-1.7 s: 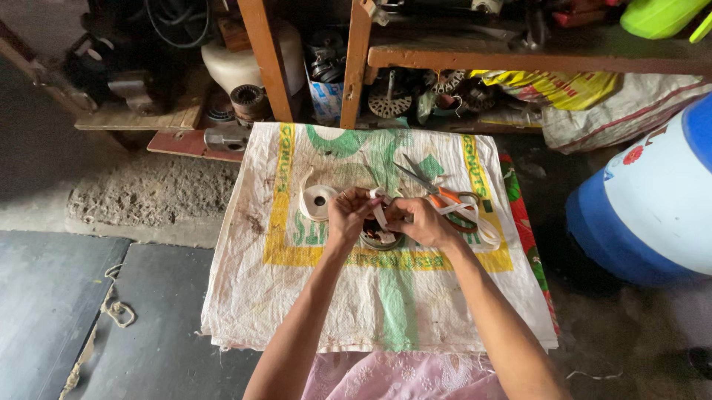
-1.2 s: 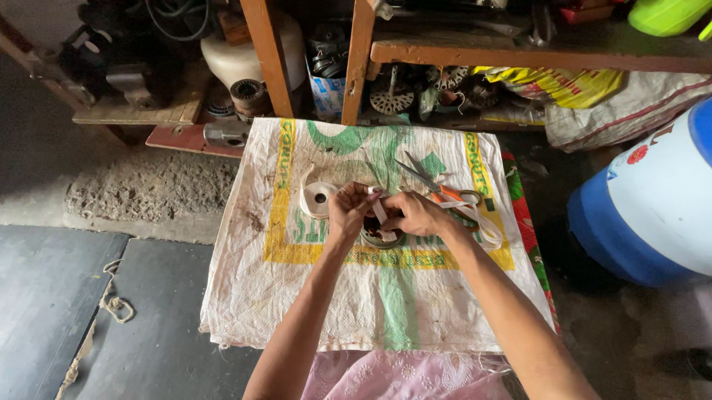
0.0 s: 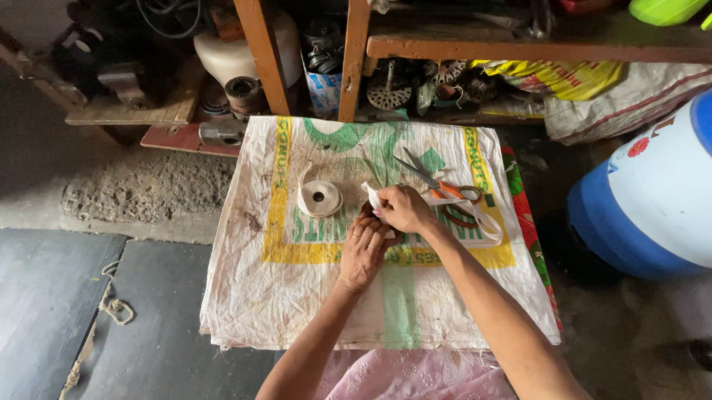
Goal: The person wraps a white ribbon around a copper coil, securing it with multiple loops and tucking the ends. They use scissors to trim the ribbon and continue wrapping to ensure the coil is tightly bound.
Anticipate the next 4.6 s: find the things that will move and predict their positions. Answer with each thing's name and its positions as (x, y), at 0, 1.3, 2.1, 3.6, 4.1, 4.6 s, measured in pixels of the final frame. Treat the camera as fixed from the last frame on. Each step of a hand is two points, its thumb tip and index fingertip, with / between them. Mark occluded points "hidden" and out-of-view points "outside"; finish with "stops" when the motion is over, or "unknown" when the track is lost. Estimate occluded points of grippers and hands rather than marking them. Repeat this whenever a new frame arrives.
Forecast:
white ribbon strip: (374, 199) (380, 194) (380, 196) (387, 209) (379, 208) (380, 208)
left hand: (392, 241)/(386, 226) (391, 239)/(386, 230) (391, 240)/(384, 224) (393, 226)/(384, 222) (384, 212)/(380, 212) (380, 194)/(377, 198)
right hand: (376, 211)/(386, 210) (378, 202)/(390, 209) (376, 203)/(389, 210) (382, 211)/(388, 212) (389, 222)/(386, 209) (381, 226)/(388, 220)

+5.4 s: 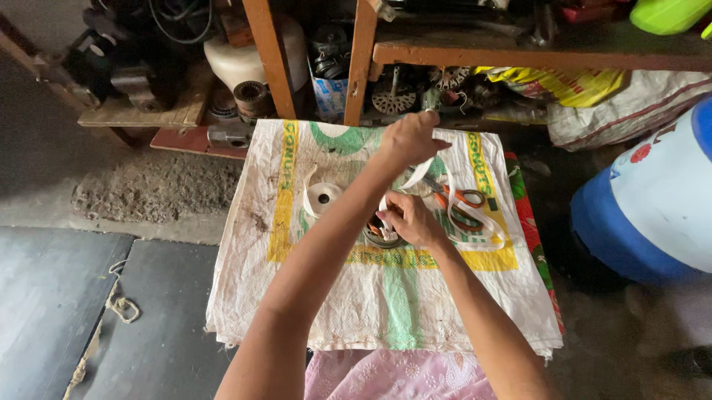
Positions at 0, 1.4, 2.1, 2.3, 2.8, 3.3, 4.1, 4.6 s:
white ribbon strip: (419, 173) (383, 212) (386, 211) (390, 215) (395, 213) (404, 217) (420, 270) (426, 250)
left hand: (446, 133)/(435, 124) (395, 241)/(388, 230) (392, 234)/(379, 219) (390, 234)/(382, 217) (393, 234)/(391, 229) (394, 235)/(395, 228) (389, 234)/(391, 229) (388, 240)/(393, 232)
right hand: (377, 212)/(381, 212) (377, 200)/(388, 206) (378, 201)/(386, 208) (382, 211)/(391, 217) (391, 227)/(395, 225) (400, 231)/(405, 230) (439, 296)/(428, 283) (429, 220)/(439, 229)

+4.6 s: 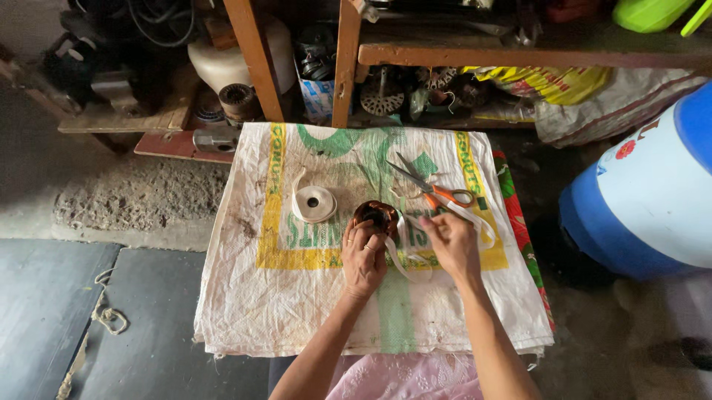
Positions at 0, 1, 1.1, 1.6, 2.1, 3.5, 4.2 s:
right hand: (418, 223)/(429, 231) (448, 215)/(464, 209) (436, 204)/(444, 199) (393, 204)/(395, 201) (391, 206)/(392, 204) (397, 214)/(395, 202) (397, 212)/(399, 207)

